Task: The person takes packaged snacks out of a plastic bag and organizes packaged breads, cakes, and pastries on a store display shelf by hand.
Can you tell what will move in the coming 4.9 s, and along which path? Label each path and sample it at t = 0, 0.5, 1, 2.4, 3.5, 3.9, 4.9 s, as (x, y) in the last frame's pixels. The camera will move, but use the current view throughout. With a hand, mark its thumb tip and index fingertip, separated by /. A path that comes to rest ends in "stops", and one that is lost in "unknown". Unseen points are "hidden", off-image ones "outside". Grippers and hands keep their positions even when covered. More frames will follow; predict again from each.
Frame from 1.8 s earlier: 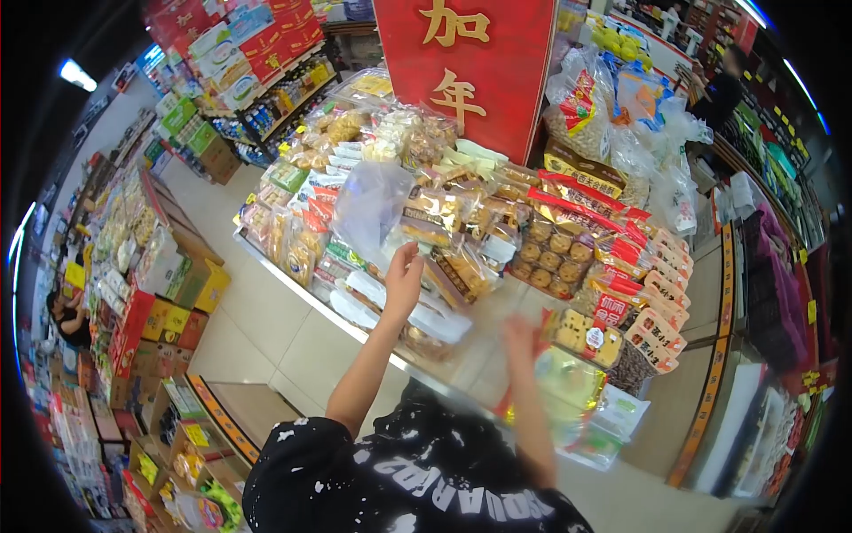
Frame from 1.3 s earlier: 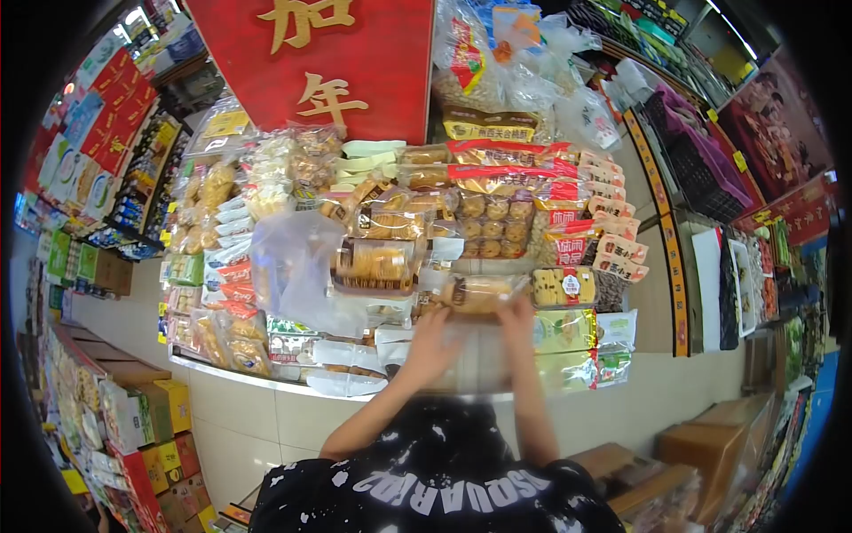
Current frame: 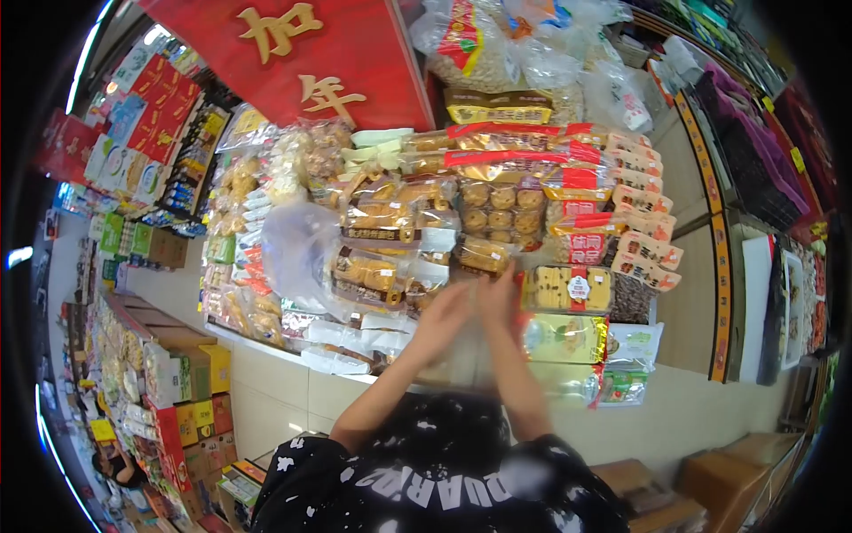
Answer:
brown-labeled cake pack: (369, 276) (369, 276) (358, 273) (485, 284) stops
brown-labeled cake pack: (379, 217) (379, 217) (379, 217) (384, 212) (460, 311) (465, 312) (474, 313)
brown-labeled cake pack: (362, 189) (362, 189) (362, 189) (362, 189) (362, 189) (359, 187) (478, 342)
left hand: (466, 316)/(464, 287) (294, 287)/(267, 267) (286, 306)/(274, 286) (362, 237)/(353, 222) (431, 312)/(432, 288) (350, 195)/(326, 195) (469, 368)/(455, 336)
right hand: (484, 276)/(507, 262) (483, 272)/(509, 256) (383, 286)/(411, 274) (404, 233)/(413, 221) (455, 314)/(475, 299) (357, 198)/(376, 169) (482, 370)/(503, 351)

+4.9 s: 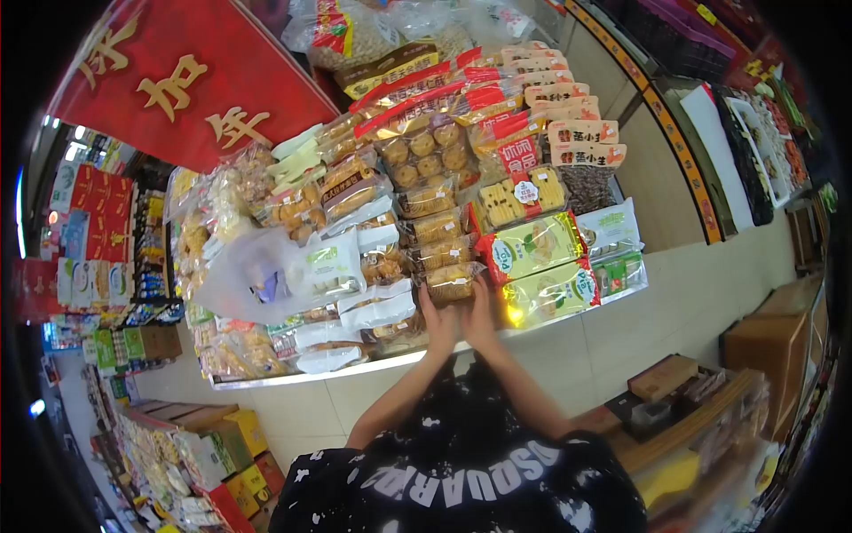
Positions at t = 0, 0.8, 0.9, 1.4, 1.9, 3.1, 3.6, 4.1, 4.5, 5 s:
brown-labeled cake pack: (351, 187) (345, 179) (344, 179) (439, 268) (470, 305) (456, 314) stops
purple pastry pack: hidden hidden hidden hidden hidden (233, 276) (221, 282) (344, 288) (423, 178) (426, 175)
left hand: (452, 310)/(426, 285) (326, 194)/(325, 194) (322, 191)/(327, 191) (415, 301)/(402, 269) (445, 337)/(423, 302) (270, 339)/(266, 331) (238, 307)/(231, 297) (306, 311)/(307, 282) (413, 188)/(390, 171) (371, 258)/(362, 238)
right hand: (467, 308)/(477, 280) (362, 176)/(373, 152) (350, 174)/(362, 163) (458, 284)/(470, 266) (497, 321)/(498, 311) (253, 282)/(250, 261) (247, 304)/(244, 285) (370, 296)/(391, 265) (446, 171)/(464, 152) (435, 172)/(452, 169)

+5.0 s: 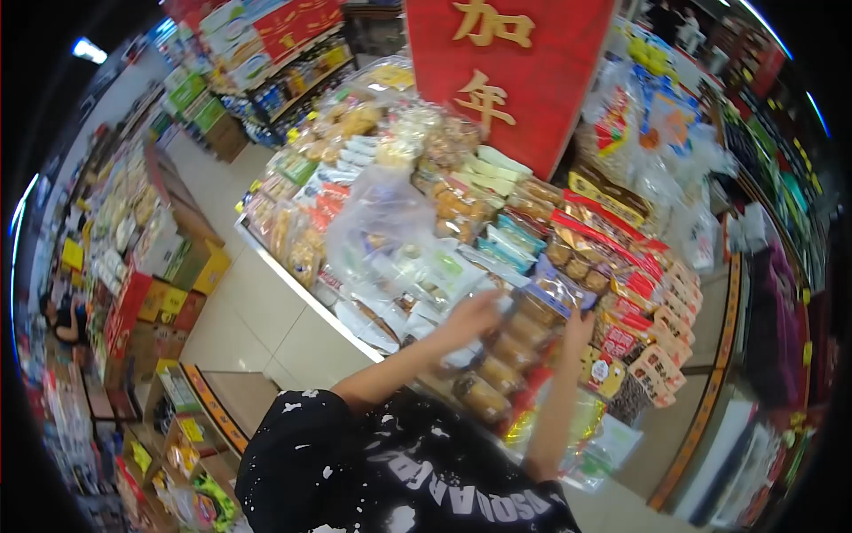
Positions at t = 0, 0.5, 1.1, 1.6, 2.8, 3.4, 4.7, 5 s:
translucent plastic bag: (381, 229) (376, 216) (378, 227) (373, 240) (379, 245) (379, 247) (352, 234) (343, 244)
purple pastry pack: hidden hidden (372, 204) (376, 238) (554, 313) (546, 319) stops
purple pastry pack: hidden hidden hidden hidden hidden (377, 220) (349, 232) (344, 251)
left hand: (495, 319)/(499, 296) (351, 212)/(358, 203) (342, 228)/(338, 216) (341, 253)/(345, 239) (536, 310)/(529, 289) (370, 271)/(368, 254) (335, 241)/(331, 228) (324, 247)/(317, 236)
right hand: (572, 301)/(579, 308) (357, 227)/(359, 219) (391, 199)/(398, 197) (363, 262)/(370, 249) (553, 330)/(573, 324) (373, 281)/(384, 263) (338, 275)/(346, 242) (345, 252)/(357, 239)

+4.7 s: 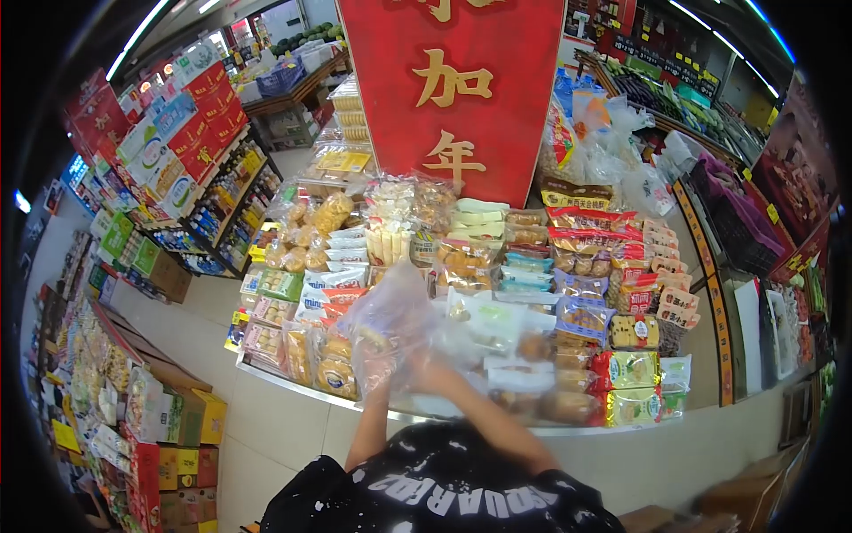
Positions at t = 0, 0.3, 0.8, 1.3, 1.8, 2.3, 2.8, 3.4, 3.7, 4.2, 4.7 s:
translucent plastic bag: (395, 326) (393, 340) (383, 343) (399, 346) (399, 346) (399, 346) (399, 346) (399, 348) (386, 332) (381, 338) (401, 341)
purple pastry pack: (386, 326) (392, 346) (404, 381) (499, 426) (564, 398) (572, 347) (583, 347) stops
left hand: (382, 340)/(368, 330) (381, 350)/(363, 342) (360, 345)/(357, 330) (442, 406)/(456, 422) (562, 386)/(565, 361) (568, 349)/(566, 324) (577, 352)/(574, 339) (386, 364)/(388, 358) (372, 328)/(371, 319) (375, 326)/(368, 317) (387, 300)/(381, 294)
right hand: (406, 370)/(401, 336) (401, 346)/(405, 329) (410, 395)/(412, 378) (542, 415)/(533, 402) (606, 410)/(624, 381) (610, 358)/(621, 342) (605, 361)/(618, 343) (421, 404)/(413, 411) (392, 324)/(392, 309) (401, 334)/(402, 319) (436, 316)/(429, 303)

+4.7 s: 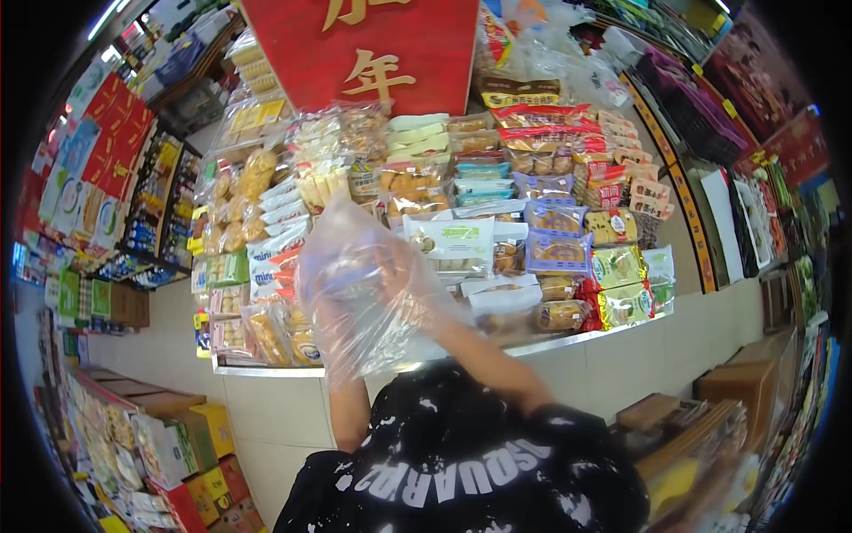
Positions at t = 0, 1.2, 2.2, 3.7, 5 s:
translucent plastic bag: (366, 293) (348, 304) (352, 289) (352, 289) (227, 267)
purple pastry pack: (349, 270) (346, 379) (577, 289) (565, 286) (565, 286)
left hand: (338, 251)/(330, 246) (316, 249)/(312, 245) (540, 330)/(536, 312) (405, 360)/(370, 332) (230, 296)/(220, 296)
right hand: (398, 257)/(386, 243) (367, 388)/(344, 372) (600, 285)/(612, 271) (516, 309)/(528, 283) (466, 263)/(487, 259)

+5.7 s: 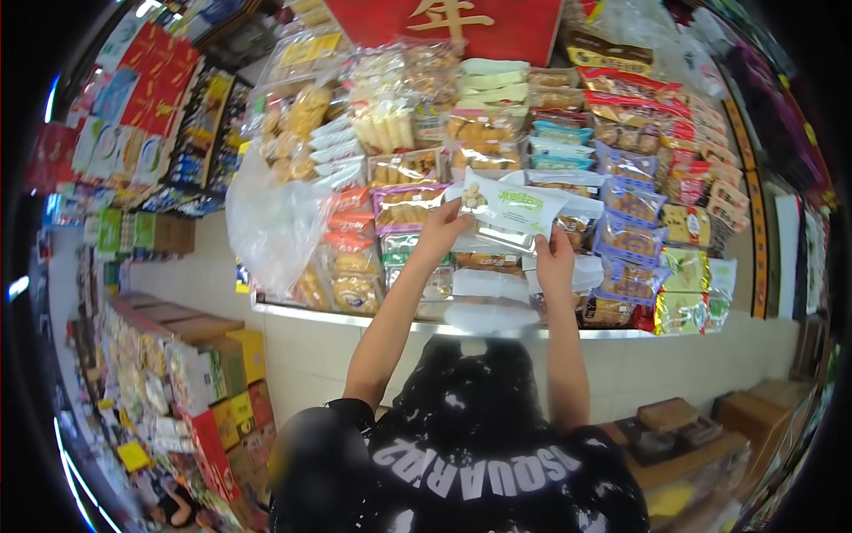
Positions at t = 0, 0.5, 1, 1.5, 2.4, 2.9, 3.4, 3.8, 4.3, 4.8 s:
white and green snack pack: (507, 213) (400, 294) (402, 308) (415, 306) stops
left hand: (466, 220)/(466, 205) (364, 316)/(359, 298) (365, 324)/(363, 308) (383, 328)/(375, 306) (321, 346)/(319, 330) (238, 318)/(236, 312) (236, 279)/(237, 275) (236, 253)/(241, 242) (233, 251)/(243, 246) (230, 252)/(238, 249)
right hand: (535, 241)/(541, 229) (432, 317)/(439, 297) (403, 333)/(432, 314) (423, 332)/(450, 312) (338, 352)/(346, 342) (256, 335)/(262, 336) (238, 283)/(246, 296) (242, 280)/(248, 276) (233, 277)/(248, 279) (249, 280)/(260, 283)

